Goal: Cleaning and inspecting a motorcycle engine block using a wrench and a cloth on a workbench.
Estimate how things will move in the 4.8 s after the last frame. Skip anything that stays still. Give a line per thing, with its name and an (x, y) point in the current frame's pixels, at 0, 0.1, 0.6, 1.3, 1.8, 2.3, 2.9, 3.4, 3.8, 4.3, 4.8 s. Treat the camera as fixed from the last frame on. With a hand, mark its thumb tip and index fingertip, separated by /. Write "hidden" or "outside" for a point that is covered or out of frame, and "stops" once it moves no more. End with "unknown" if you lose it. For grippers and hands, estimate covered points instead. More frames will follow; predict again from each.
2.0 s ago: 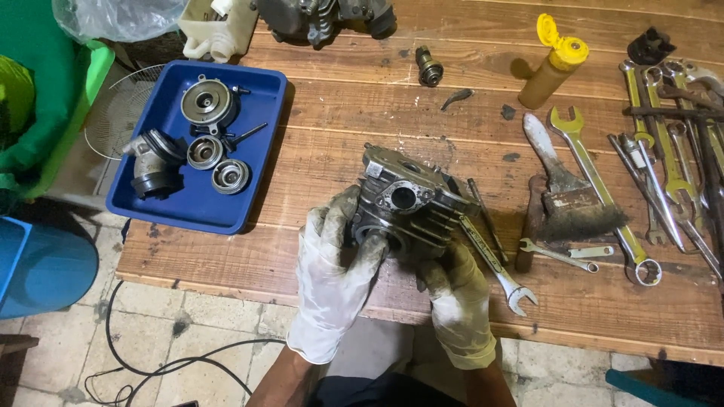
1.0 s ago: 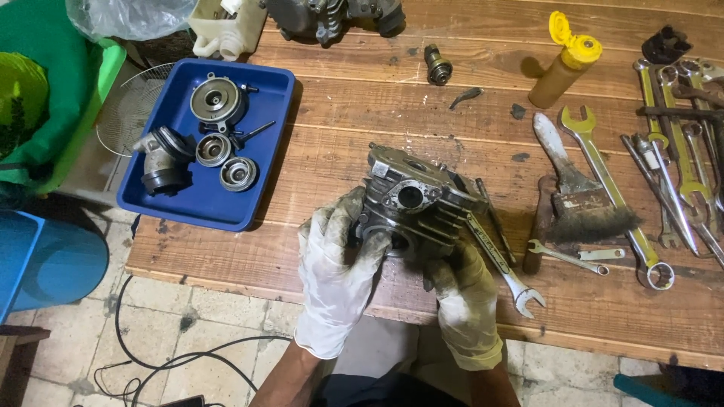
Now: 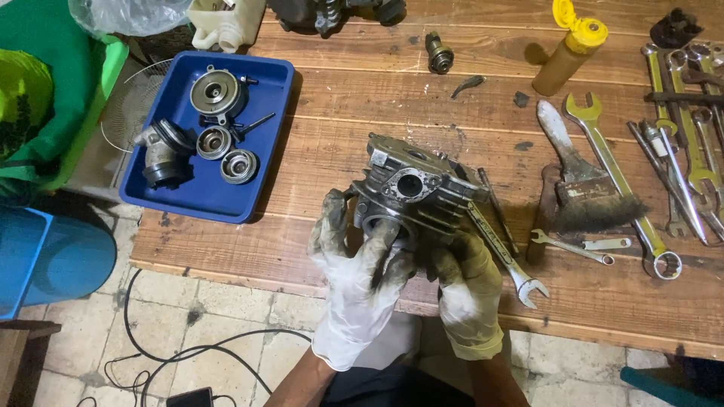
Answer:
finned metal cylinder head: (412, 198) (411, 199) (411, 198) (412, 198) (422, 206) (425, 204) (428, 206) (428, 206) (419, 196) (371, 185) (365, 177)
left hand: (404, 250)/(390, 220) (401, 248)/(389, 223) (393, 261)/(384, 235) (395, 264)/(386, 247) (396, 266)/(382, 252) (405, 248)/(344, 226) (393, 249)/(353, 214) (390, 251)/(354, 207) (374, 213)/(350, 178) (329, 190)/(322, 171) (323, 179)/(323, 168)
right hand: (440, 257)/(449, 229) (440, 255)/(446, 225) (440, 255)/(443, 223) (441, 261)/(452, 233) (459, 252)/(463, 231) (454, 256)/(458, 236) (456, 260)/(464, 236) (483, 258)/(481, 229) (476, 255)/(478, 233) (466, 255)/(467, 240) (468, 260)/(481, 244)

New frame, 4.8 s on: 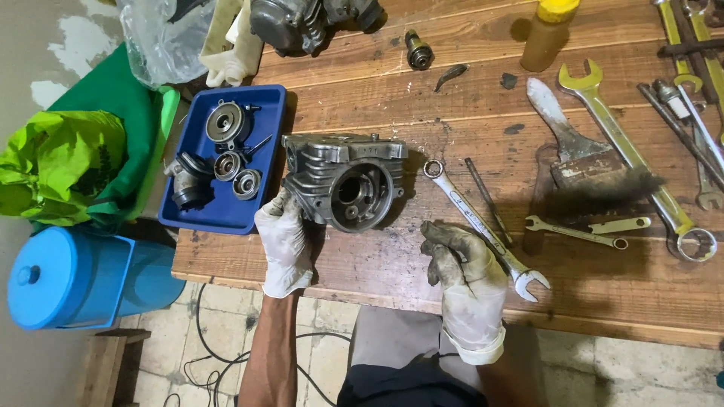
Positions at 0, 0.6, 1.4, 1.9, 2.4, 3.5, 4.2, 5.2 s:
finned metal cylinder head: (345, 181) (341, 177) (345, 178) (346, 178) (354, 188) (362, 194) (357, 197) (349, 196)
left hand: (303, 187)/(306, 177) (299, 182)/(307, 175) (301, 187)/(304, 175) (302, 189)/(303, 173) (315, 210)/(304, 175) (337, 248)/(290, 199) (331, 248)/(297, 196) (320, 249)/(298, 204)
right hand: (439, 252)/(446, 235) (438, 251)/(434, 232) (439, 251)/(433, 235) (437, 251)/(433, 233) (427, 247)/(428, 228) (397, 235)/(404, 213) (384, 230)/(390, 201) (384, 236)/(397, 197)

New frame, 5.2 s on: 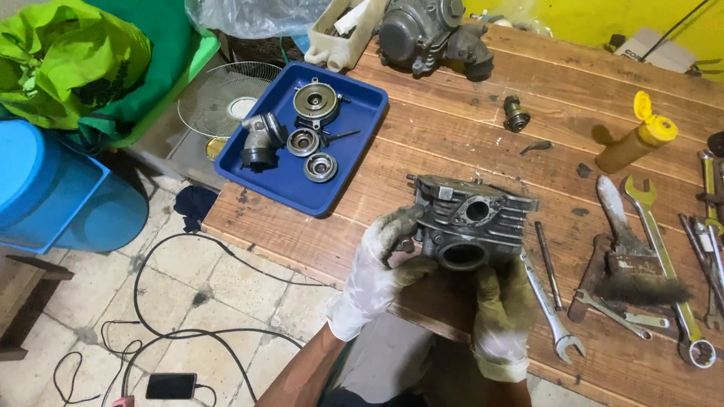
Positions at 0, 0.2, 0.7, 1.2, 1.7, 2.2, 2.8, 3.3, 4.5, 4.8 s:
finned metal cylinder head: (469, 223) (474, 221) (472, 222) (467, 224) (453, 220) (453, 222) (476, 240) (491, 236) (481, 224) (482, 223)
left hand: (435, 262)/(428, 214) (435, 265)/(426, 209) (435, 271)/(431, 204) (446, 263)/(428, 201) (412, 234)/(415, 197) (409, 210)/(403, 169) (418, 236)/(416, 183) (459, 268)/(443, 190) (451, 260)/(436, 188) (449, 262)/(434, 190)
right hand: (485, 269)/(499, 238) (490, 267)/(509, 237) (487, 267)/(502, 229) (481, 277)/(495, 242) (506, 281)/(519, 245) (475, 235)/(516, 203) (505, 271)/(533, 233) (575, 295)/(560, 267) (475, 298)/(464, 252) (579, 283)/(528, 265)

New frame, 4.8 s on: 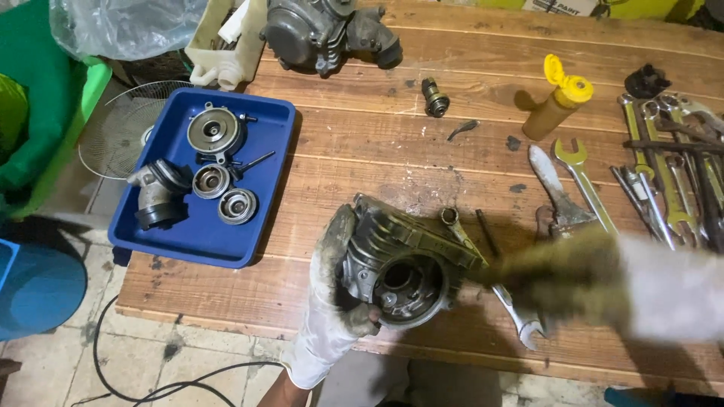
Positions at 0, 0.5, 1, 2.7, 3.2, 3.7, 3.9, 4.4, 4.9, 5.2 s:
short camshaft with bearing: (434, 97) (435, 98) (441, 100) hidden (407, 293) (404, 291) (408, 294) hidden hidden hidden
left hand: (374, 318)/(345, 231) (390, 326)/(349, 232) (388, 318)/(351, 229) (383, 329)/(347, 234) (391, 326)/(351, 234) stops
right hand: (519, 297)/(469, 279) (420, 127)/(443, 104) (429, 115)/(442, 113) (400, 298)/(400, 294) (419, 312)/(412, 274) (411, 285)/(398, 266) (417, 300)/(401, 260) (428, 309)/(409, 272) (412, 286)/(397, 281) (411, 283)/(396, 275)

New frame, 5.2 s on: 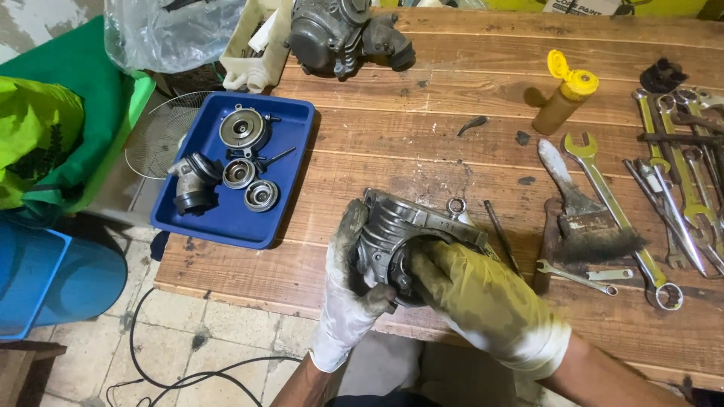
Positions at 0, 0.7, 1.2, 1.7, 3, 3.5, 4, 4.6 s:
finned metal cylinder head: (412, 243) (431, 249) (432, 247) (442, 259) (427, 252) (426, 244) (430, 246) (446, 249)
silver combination wrench: (486, 249) (486, 249) (486, 249) (486, 249) hidden hidden (487, 305) (478, 312)
left hand: (390, 292)/(355, 215) (419, 277)/(381, 208) (424, 268)/(387, 209) (432, 283)/(390, 208) (416, 279)/(381, 213) (415, 272)/(381, 207) (414, 275)/(434, 237) (439, 258)/(438, 235)
right hand: (407, 251)/(398, 251) (436, 276)/(484, 200) (418, 278)/(470, 209) (538, 294)/(522, 206) unknown

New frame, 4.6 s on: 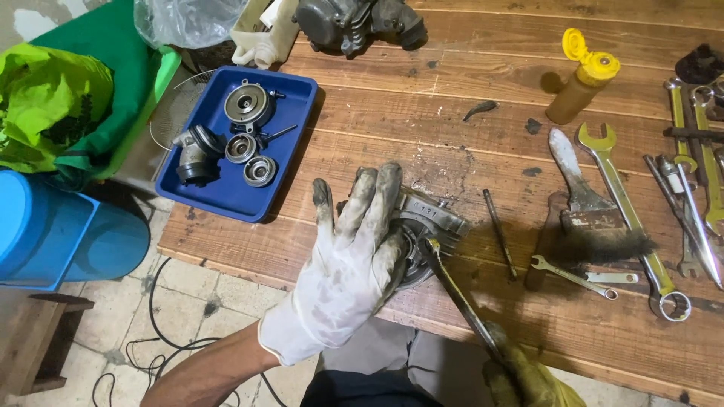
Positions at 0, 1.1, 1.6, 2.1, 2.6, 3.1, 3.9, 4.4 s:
finned metal cylinder head: (420, 232) (411, 228) (410, 237) (426, 231) (424, 230) (404, 231) (396, 224) (395, 212)
short camshaft with bearing: (408, 249) (400, 244) (402, 252) (413, 244) (411, 241) (394, 248) (392, 249) (392, 239)
silver combination wrench: (464, 303) (454, 300) (503, 249) (503, 251) (510, 250) (501, 252) (494, 247) (494, 247)
left hand: (415, 241)/(410, 216) (396, 253)/(385, 239) (403, 256)/(391, 199) (404, 247)/(432, 217) (424, 258)/(412, 233) (387, 260)/(396, 225) (381, 277)/(376, 226) (361, 283)/(376, 229)
right hand: (492, 375)/(496, 328) (492, 356)/(498, 300) (536, 320)/(531, 257) (522, 306)/(530, 265) (526, 311)/(534, 265) (519, 303)/(523, 255) (404, 275)/(404, 239) (384, 269)/(400, 235)

